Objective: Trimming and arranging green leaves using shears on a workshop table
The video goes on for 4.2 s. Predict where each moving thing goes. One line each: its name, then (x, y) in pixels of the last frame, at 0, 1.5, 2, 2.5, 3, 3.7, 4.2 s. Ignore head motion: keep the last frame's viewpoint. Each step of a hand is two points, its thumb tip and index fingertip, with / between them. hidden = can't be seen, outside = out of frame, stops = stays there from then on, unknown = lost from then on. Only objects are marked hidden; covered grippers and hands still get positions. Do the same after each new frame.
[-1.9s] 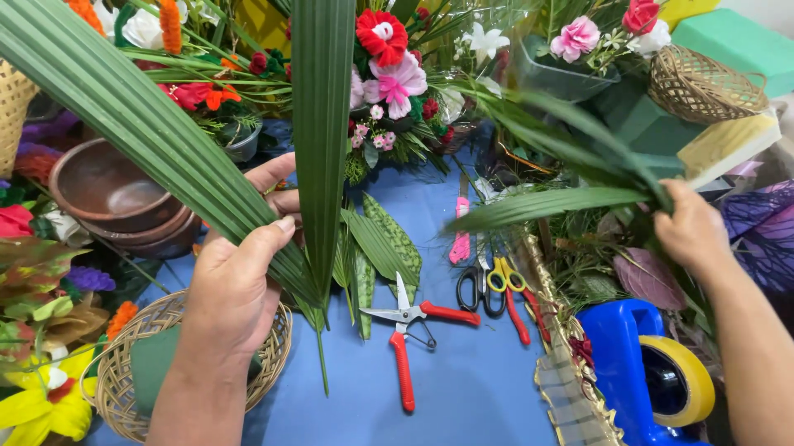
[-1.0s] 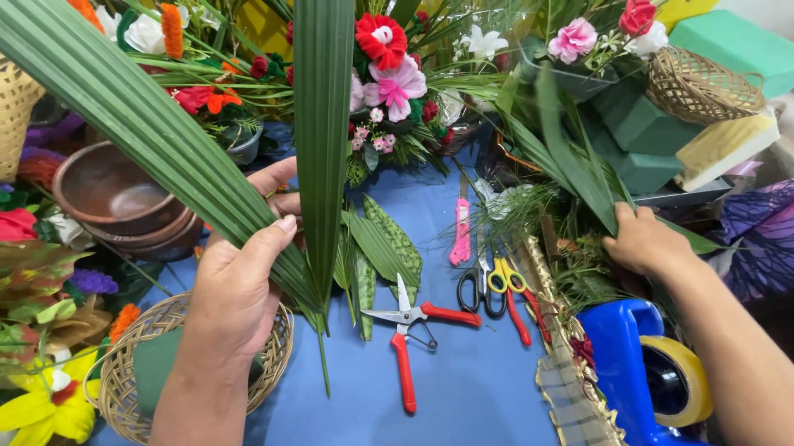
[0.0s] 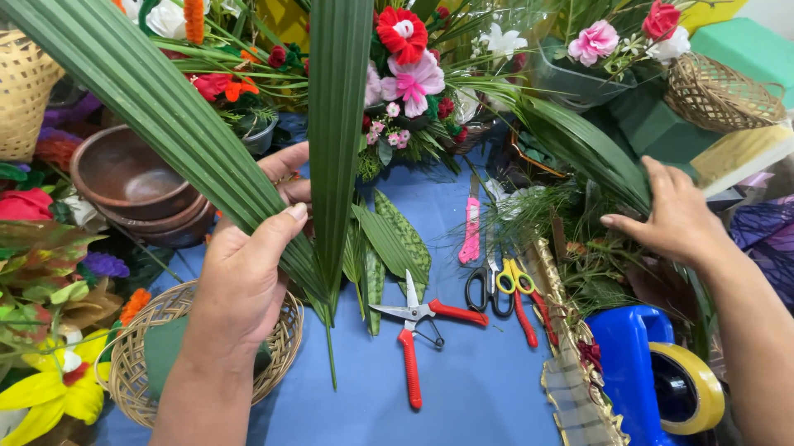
long palm frond: (595, 155) (611, 177) stops
pink utility knife: (471, 227) (471, 227) (465, 203) (468, 197) (488, 220) (486, 236) (485, 246)
black-handled scissors: (489, 284) hidden (473, 290) stops
left hand: (301, 209)/(306, 150) (276, 182)/(263, 136) (284, 184)/(276, 137) (286, 187)/(278, 139) (286, 189)/(278, 141) (287, 189)/(286, 142) (288, 191)/(285, 141)
right hand: (605, 216)/(646, 155) (447, 269)/(445, 264) (467, 243)/(472, 212) (472, 230)/(478, 206) (503, 238)/(503, 228) (437, 186)/(432, 162) (462, 185)/(460, 161)

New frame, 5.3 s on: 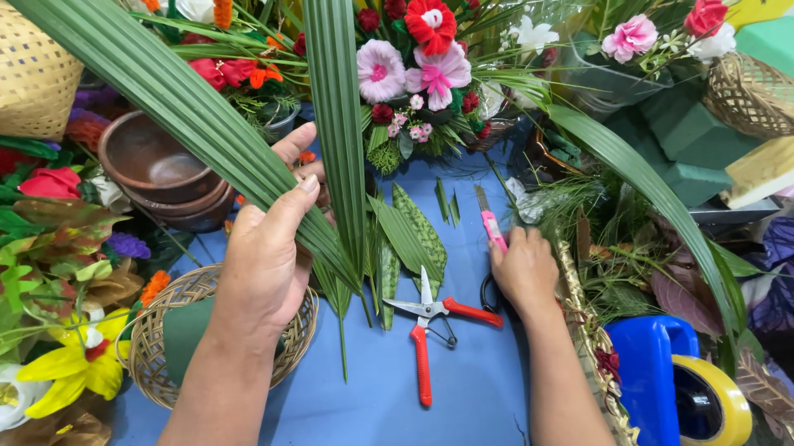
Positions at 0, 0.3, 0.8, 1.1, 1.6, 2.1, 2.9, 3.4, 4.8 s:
two-bladed palm leaf: (285, 176) (286, 174) (288, 175) (286, 173) (287, 176) (293, 177) (317, 176) (326, 181) (395, 191)
red-handled pruning shears: (431, 320) (431, 320) (431, 320) (431, 320) (431, 320) (431, 320) (431, 320) (436, 325) (450, 280)
pink utility knife: (493, 228) (494, 221) (496, 232) (496, 232) (496, 232) (487, 219) (490, 203) (492, 210) (492, 210)
black-handled scissors: (491, 290) (491, 290) (491, 290) (491, 290) (496, 292) (485, 269) (483, 246) (492, 250) (492, 250)
yellow-handled scissors: (520, 284) (520, 284) (520, 284) (520, 284) (519, 274) (502, 247) (513, 241) (520, 237) (520, 237)
left hand: (314, 181)/(311, 130) (316, 181)/(312, 131) (317, 181)/(313, 132) (313, 180)/(312, 131) (315, 181)/(314, 131) (321, 185)/(321, 134) (337, 189)/(337, 143) (345, 187)/(336, 143) (428, 245)/(432, 220)
right hand: (492, 241)/(515, 234) (496, 211)/(510, 203) (514, 220)/(516, 212) (529, 224)/(532, 211) (490, 287)/(527, 255) (487, 264)/(519, 230) (482, 250)/(488, 228) (417, 350)/(452, 287) (436, 285)/(427, 274)

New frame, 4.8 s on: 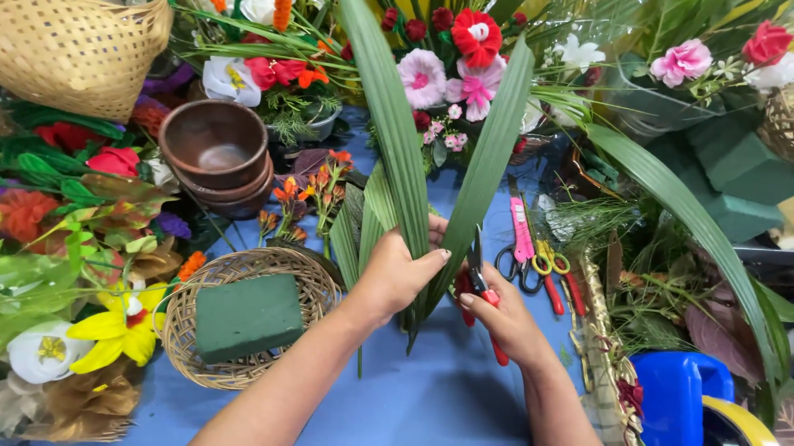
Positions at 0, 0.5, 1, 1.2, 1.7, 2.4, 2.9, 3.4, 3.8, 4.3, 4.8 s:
two-bladed palm leaf: (428, 198) (430, 195) (429, 196) (430, 199) (445, 210) (452, 224) (427, 241) (438, 245) (488, 248) (498, 252) (491, 232)
red-handled pruning shears: (478, 291) (481, 290) (482, 289) (483, 289) (488, 288) (498, 288) (494, 287) (500, 290) (541, 278) (554, 280) (527, 277)
left hand: (455, 255)/(462, 230) (450, 253)/(456, 231) (451, 252)/(457, 231) (455, 257)/(461, 236) (459, 267)/(467, 246) (463, 277)/(472, 257) (442, 236)/(460, 219) (452, 240)/(458, 219) (473, 303)/(471, 270) (480, 302)/(482, 307) (470, 270)/(465, 264)
right hand: (460, 296)/(452, 283) (460, 292)/(452, 288) (461, 289)/(452, 288) (459, 288)/(454, 290) (463, 288)/(458, 292) (463, 279)/(456, 276) (457, 288)/(454, 272) (459, 288)/(461, 277) (500, 271)/(504, 252) (512, 279)/(507, 266) (495, 269)/(494, 249)

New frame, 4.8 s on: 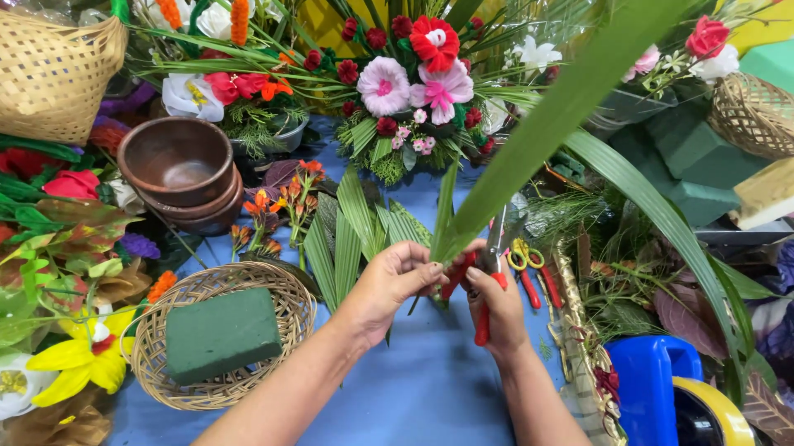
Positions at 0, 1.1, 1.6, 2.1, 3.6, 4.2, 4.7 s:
two-bladed palm leaf: (462, 232) (464, 235) (465, 232) (462, 236) (462, 244) (459, 249) (437, 213)
red-handled pruning shears: (486, 273) (481, 273) (482, 272) (481, 272) (489, 272) (494, 269) (503, 265)
left hand: (444, 270)/(439, 264) (435, 275)/(433, 267) (435, 277)/(432, 270) (434, 278)/(432, 270) (434, 285)/(437, 270) (433, 291)/(437, 275) (420, 257)/(419, 239)
right hand: (467, 268)/(465, 247) (463, 263)/(459, 263) (465, 262)/(461, 268) (462, 267)/(460, 257) (468, 265)/(466, 261) (472, 267)/(469, 259) (485, 254)/(482, 249)

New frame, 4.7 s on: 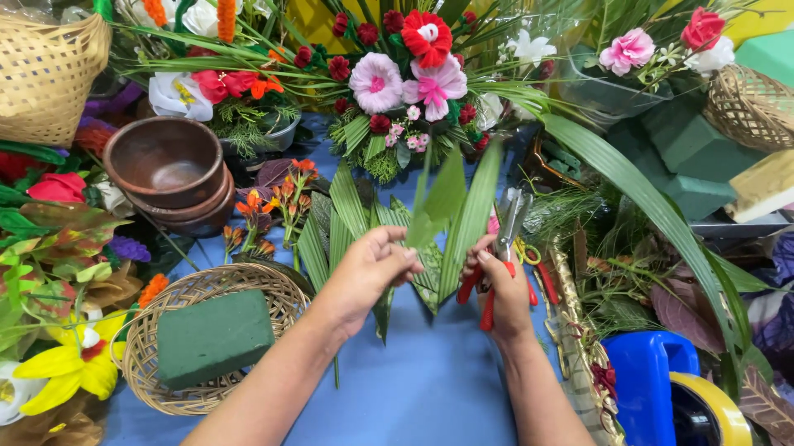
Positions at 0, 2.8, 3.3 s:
two-bladed palm leaf: (432, 211) (416, 249) (416, 249)
red-handled pruning shears: (499, 263) (486, 271) (484, 283)
right hand: (481, 251)/(478, 246) (465, 276)/(486, 258) (459, 289)/(486, 262)

